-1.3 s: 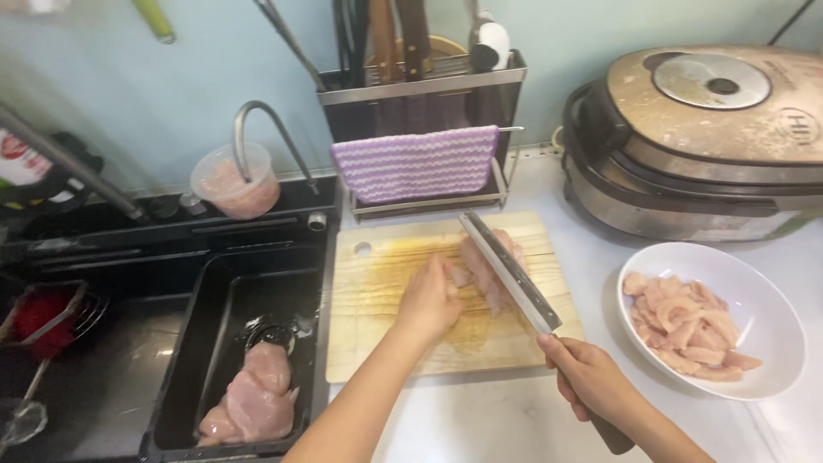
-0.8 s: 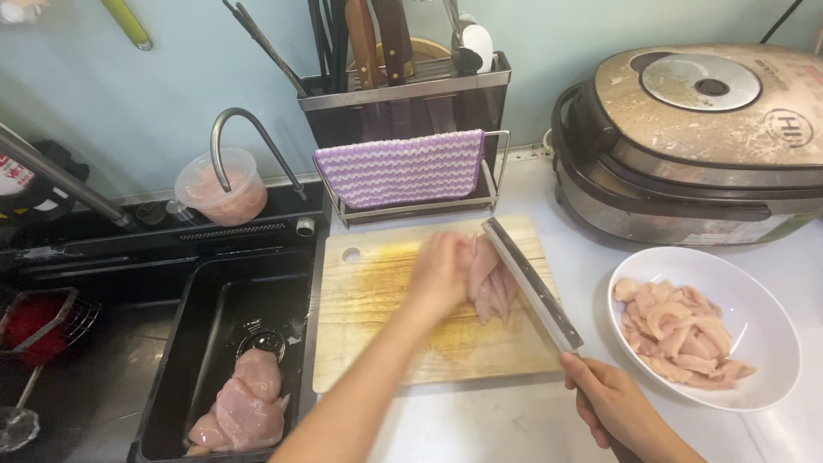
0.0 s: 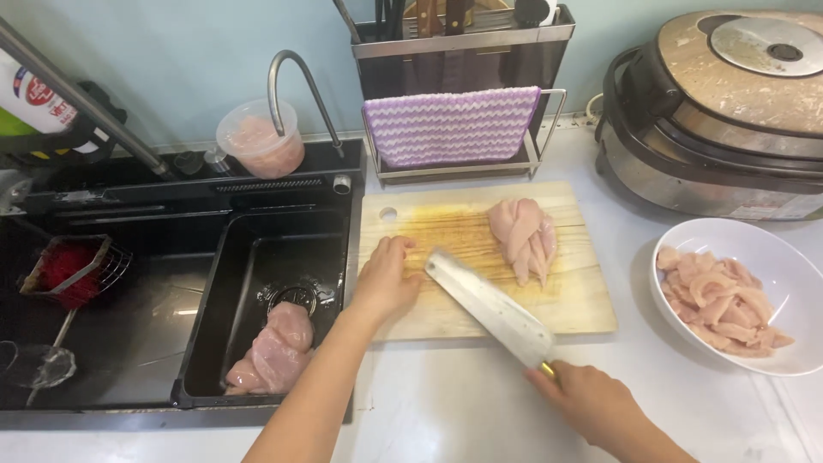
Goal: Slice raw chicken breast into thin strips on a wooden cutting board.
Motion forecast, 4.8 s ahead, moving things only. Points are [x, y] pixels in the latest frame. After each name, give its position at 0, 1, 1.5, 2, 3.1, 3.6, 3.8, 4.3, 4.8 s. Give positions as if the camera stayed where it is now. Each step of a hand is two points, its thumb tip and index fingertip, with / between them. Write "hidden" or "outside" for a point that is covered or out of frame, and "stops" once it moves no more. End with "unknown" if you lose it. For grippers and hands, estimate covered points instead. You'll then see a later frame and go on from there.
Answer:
large kitchen knife: [508, 324] [559, 276] [561, 254] [597, 261] [484, 281] [452, 285] [435, 260] [454, 284] [439, 288]
raw chicken strip: [503, 225] [503, 225] [503, 225] [541, 217] [431, 266] [410, 268] [407, 270] [416, 267] [413, 270]
left hand: [414, 279]/[410, 246] [460, 244]/[464, 235] [699, 287]/[704, 229] [540, 236]/[523, 222] [424, 259]/[419, 251] [424, 258]/[418, 247] [424, 256]/[418, 250] [408, 258]/[404, 256] [411, 261]/[407, 258]
right hand: [533, 376]/[555, 394] [580, 315]/[583, 358] [596, 323]/[589, 350] [617, 306]/[606, 344] [516, 320]/[504, 347] [475, 319]/[482, 351] [447, 281]/[452, 311] [480, 316]/[477, 344] [460, 321]/[459, 350]

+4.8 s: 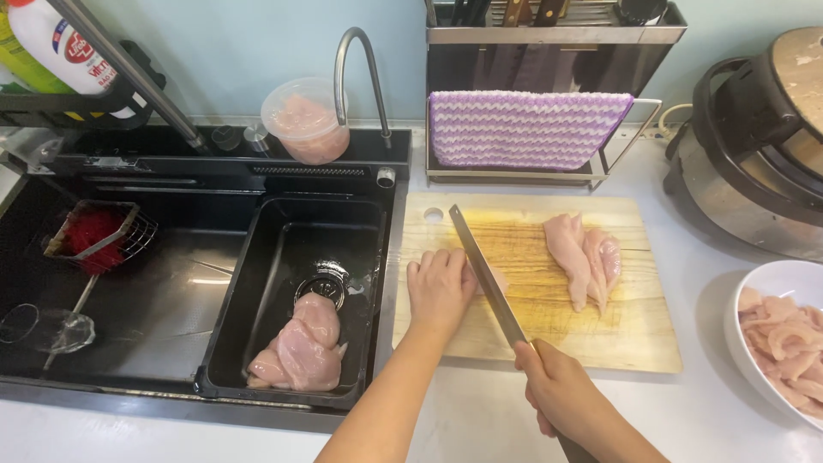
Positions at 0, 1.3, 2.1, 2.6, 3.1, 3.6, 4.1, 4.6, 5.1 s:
large kitchen knife: [499, 305] [530, 303] [513, 272] [512, 311] [537, 270] [486, 310] [559, 269] [550, 320] [577, 329]
raw chicken strip: [469, 280] [492, 276] [485, 277] [475, 282] [465, 287] [460, 289] [469, 291] [478, 292] [478, 292]
left hand: [466, 270]/[462, 266] [480, 261]/[474, 260] [484, 264]/[477, 264] [474, 275]/[468, 269] [444, 272]/[444, 267] [454, 294]/[450, 292] [482, 284]/[474, 285] [432, 296]/[417, 269] [442, 300]/[447, 270]
right hand: [522, 346]/[516, 376] [561, 346]/[551, 377] [537, 301]/[535, 331] [542, 353]/[536, 384] [556, 304]/[546, 331] [515, 349]/[518, 382] [573, 313]/[577, 333] [595, 406]/[594, 396] [621, 397]/[619, 437]

